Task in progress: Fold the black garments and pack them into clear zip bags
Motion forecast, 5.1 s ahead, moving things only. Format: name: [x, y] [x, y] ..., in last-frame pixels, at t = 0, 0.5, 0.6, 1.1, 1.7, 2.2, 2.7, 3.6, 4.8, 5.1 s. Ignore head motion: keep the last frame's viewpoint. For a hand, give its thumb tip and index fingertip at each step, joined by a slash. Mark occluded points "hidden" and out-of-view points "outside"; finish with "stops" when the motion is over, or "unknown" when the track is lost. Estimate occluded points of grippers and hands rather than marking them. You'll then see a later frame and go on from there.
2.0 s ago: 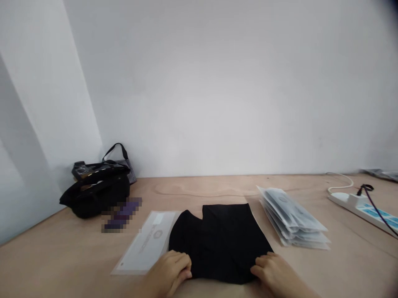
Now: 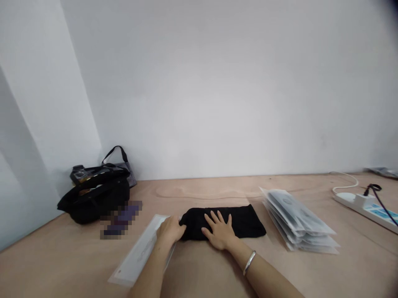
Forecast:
black balaclava garment: [222, 222] [233, 221] [233, 220] [233, 219] [216, 222] [221, 223] [224, 225] [228, 222] [228, 227] [234, 229]
clear zip bag with logo: [142, 248] [142, 248] [142, 248] [142, 248] [142, 248] [142, 248] [142, 248] [142, 248] [142, 248] [156, 249]
left hand: [185, 225]/[181, 225] [224, 218]/[224, 210] [232, 224]/[229, 214] [239, 235]/[234, 218] [218, 256]/[198, 229] [219, 256]/[199, 226] [228, 242]/[225, 218] [221, 237]/[219, 210] [201, 228]/[196, 217] [175, 235]/[173, 238]

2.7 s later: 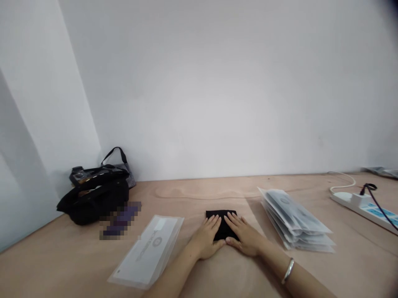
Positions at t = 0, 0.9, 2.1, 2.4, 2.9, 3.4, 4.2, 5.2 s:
black balaclava garment: [222, 224] [225, 222] [225, 227] [232, 228] [237, 219] [231, 225] [224, 242] [219, 234]
clear zip bag with logo: [150, 249] [150, 249] [150, 249] [154, 248] [206, 229] [206, 229] [216, 216] [218, 218]
left hand: [226, 241]/[222, 218] [219, 237]/[216, 210] [200, 228]/[195, 217] [174, 235]/[172, 238] [217, 219]/[218, 224] [215, 220]/[218, 223] [221, 223]/[224, 225] [214, 243]/[215, 224]
right hand: [227, 240]/[224, 217] [237, 220]/[230, 211] [227, 232]/[227, 220] [234, 253]/[229, 222] [230, 225]/[227, 212] [223, 231]/[217, 216] [225, 231]/[227, 218] [230, 247]/[223, 220]

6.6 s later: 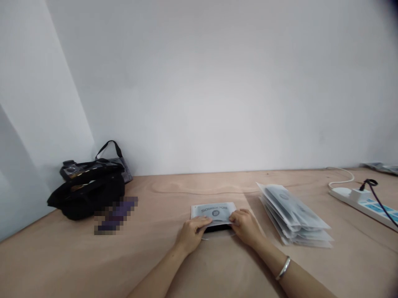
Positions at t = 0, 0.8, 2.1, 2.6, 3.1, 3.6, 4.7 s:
black balaclava garment: [216, 222] [216, 217] [215, 220] [224, 198] [286, 200] [288, 199] [284, 198]
clear zip bag with logo: [216, 217] [215, 216] [215, 218] [224, 198] [288, 201] stops
left hand: [208, 226]/[214, 220] [189, 233]/[190, 241] [212, 223]/[213, 210] [185, 205]/[193, 202] [191, 205]/[198, 206] [208, 233]/[206, 219] [207, 233]/[205, 220]
right hand: [233, 223]/[230, 224] [194, 235]/[196, 239] [218, 243]/[213, 212] [232, 211]/[217, 200] [265, 194]/[263, 186] [214, 233]/[215, 218] [273, 191]/[272, 184]

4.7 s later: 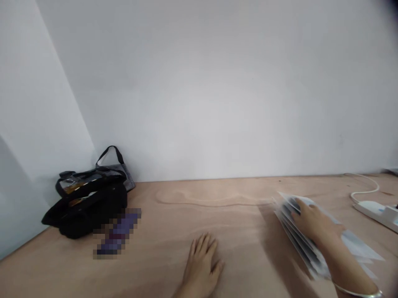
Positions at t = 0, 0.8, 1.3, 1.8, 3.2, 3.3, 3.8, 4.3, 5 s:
black balaclava garment: [314, 223] [222, 236] [206, 257] [204, 260] [204, 262] [204, 262] [205, 262] [223, 243] [243, 222]
clear zip bag with logo: [322, 226] [225, 237] [206, 257] [207, 260] [209, 262] [209, 262] [211, 264] [209, 267] [170, 262]
left hand: [223, 261]/[218, 241] [197, 236]/[195, 225] [224, 256]/[224, 235] [222, 254]/[216, 236] [219, 238]/[220, 225] [219, 238]/[220, 225] [215, 233]/[214, 222] [218, 238]/[215, 225] [193, 255]/[191, 238]
right hand: [298, 211]/[295, 201] [246, 236]/[229, 227] [232, 243]/[221, 229] [226, 247]/[224, 226] [230, 271]/[227, 278] [232, 293]/outside [222, 243]/[221, 244] unknown

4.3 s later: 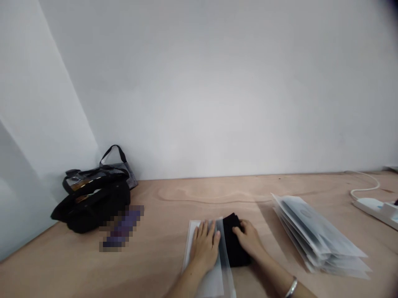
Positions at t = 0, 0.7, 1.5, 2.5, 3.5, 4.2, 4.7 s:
black balaclava garment: [224, 237] [243, 217] [241, 214] [232, 218] [228, 217] [229, 220] [234, 248]
clear zip bag with logo: [208, 257] [172, 252] [158, 257] stops
left hand: [218, 232]/[215, 220] [193, 249]/[192, 233] [223, 243]/[219, 228] [234, 234]/[231, 221] [213, 220]/[207, 210] [201, 222]/[209, 220] [203, 281]/[213, 265]

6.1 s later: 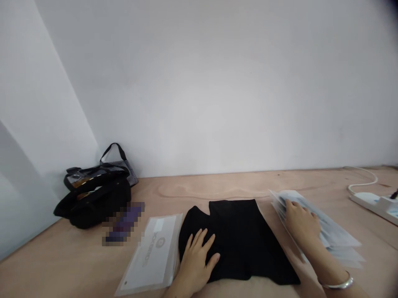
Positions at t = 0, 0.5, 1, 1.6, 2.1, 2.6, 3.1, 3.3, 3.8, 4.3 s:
clear zip bag packed with dark garment: [312, 221] [238, 206] [211, 245] stops
left hand: [217, 254]/[215, 235] [199, 230]/[198, 217] [203, 233]/[205, 227] [222, 236]/[219, 220] [217, 222]/[218, 210] [217, 221]/[217, 211] [217, 218]/[218, 209] [217, 226]/[220, 217] [214, 235]/[217, 221] [213, 236]/[214, 221]
right hand: [293, 211]/[287, 209] [250, 216]/[235, 211] [234, 236]/[226, 236] [237, 235]/[236, 219] [219, 207]/[220, 213] [223, 221]/[224, 226] [234, 253]/[232, 254] [231, 240]/[226, 237] [218, 233]/[219, 232] [249, 213]/[247, 213]

